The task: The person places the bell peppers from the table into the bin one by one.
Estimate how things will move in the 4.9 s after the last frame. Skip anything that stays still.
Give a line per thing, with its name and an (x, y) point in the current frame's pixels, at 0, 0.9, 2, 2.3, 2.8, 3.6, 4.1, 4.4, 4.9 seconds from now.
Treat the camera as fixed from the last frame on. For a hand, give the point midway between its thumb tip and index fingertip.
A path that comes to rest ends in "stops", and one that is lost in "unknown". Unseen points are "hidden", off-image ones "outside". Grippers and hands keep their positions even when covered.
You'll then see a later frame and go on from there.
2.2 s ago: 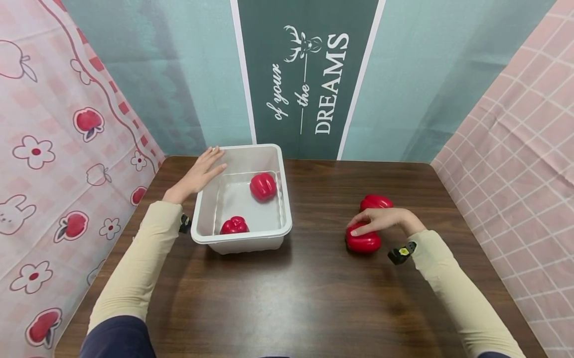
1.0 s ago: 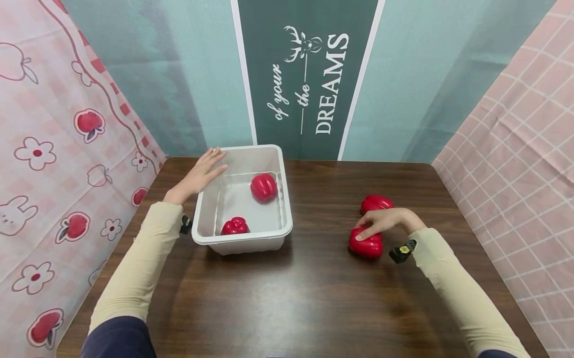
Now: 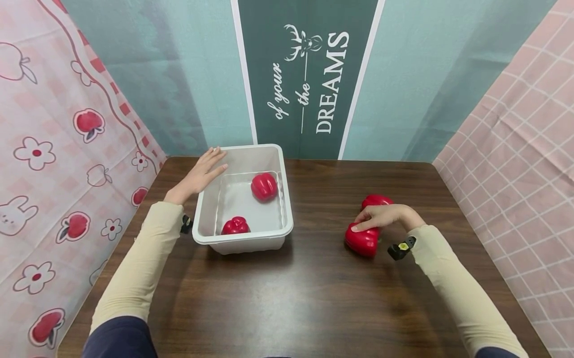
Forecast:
red bell pepper: (361, 240) (354, 234) (346, 227) (343, 226) (341, 222) (338, 219) (336, 217) (336, 216) (333, 212)
right hand: (362, 231) (355, 224) (346, 217) (344, 215) (342, 212) (338, 210) (337, 207) stops

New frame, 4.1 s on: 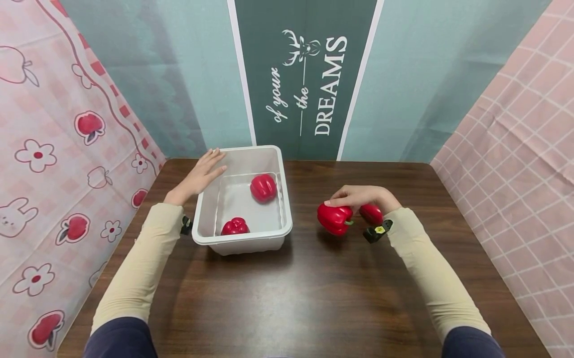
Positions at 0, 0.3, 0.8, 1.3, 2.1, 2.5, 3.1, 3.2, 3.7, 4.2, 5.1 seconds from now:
red bell pepper: (335, 218) (334, 217) (331, 214) (330, 212) (327, 209) (326, 207) (323, 203) (322, 203) (320, 200) (320, 197) (316, 196)
right hand: (335, 208) (335, 209) (333, 206) (334, 204) (330, 200) (329, 198) (326, 192) (325, 192) (323, 189) (323, 187) (318, 184)

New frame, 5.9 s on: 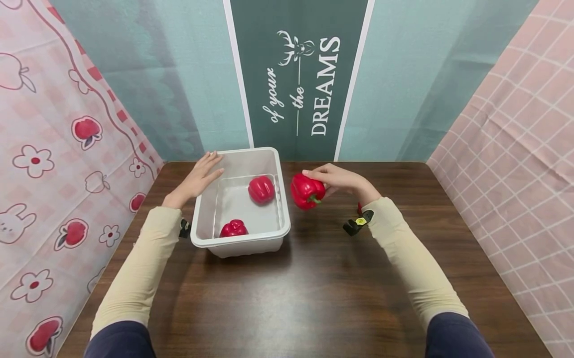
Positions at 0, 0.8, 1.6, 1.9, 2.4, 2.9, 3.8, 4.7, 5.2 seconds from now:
red bell pepper: (308, 191) (304, 187) (299, 185) (298, 183) (293, 181) (287, 184) (280, 163) (266, 167) (259, 168)
right hand: (310, 179) (306, 175) (300, 171) (299, 171) (295, 171) (290, 172) (284, 163) (274, 164) (266, 166)

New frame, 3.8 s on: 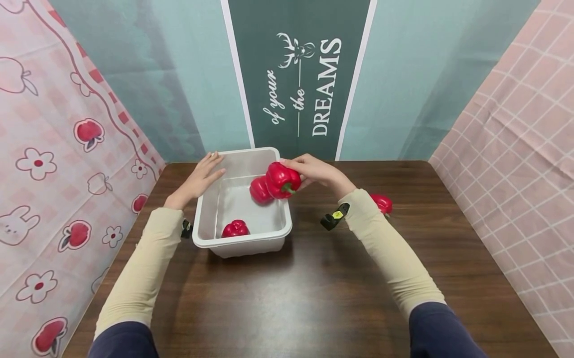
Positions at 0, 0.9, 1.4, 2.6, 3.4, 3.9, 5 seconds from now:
red bell pepper: (283, 180) (269, 185) (261, 186) (259, 186) (258, 186) (239, 187) (239, 187)
right hand: (286, 168) (275, 170) (267, 172) (261, 174) (256, 176) (258, 167) (273, 160)

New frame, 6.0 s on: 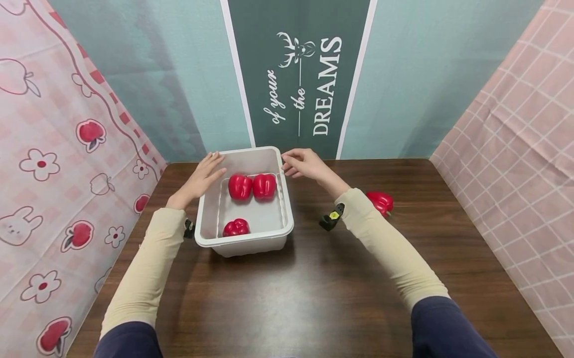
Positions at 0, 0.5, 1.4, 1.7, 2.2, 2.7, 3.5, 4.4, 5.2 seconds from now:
right hand: (287, 157) (292, 161) (301, 165) (304, 164) (309, 164) (314, 167) (318, 170) (322, 167) (329, 169)

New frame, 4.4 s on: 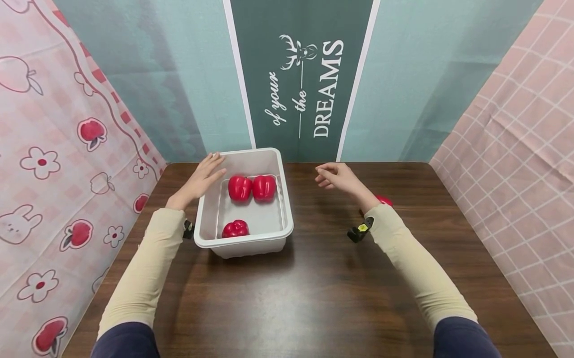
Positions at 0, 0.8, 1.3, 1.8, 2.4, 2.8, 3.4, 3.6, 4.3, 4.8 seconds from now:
right hand: (322, 170) (329, 172) (332, 173) (335, 172) (345, 175) (348, 176) (355, 179) (356, 180) (362, 183) (366, 185)

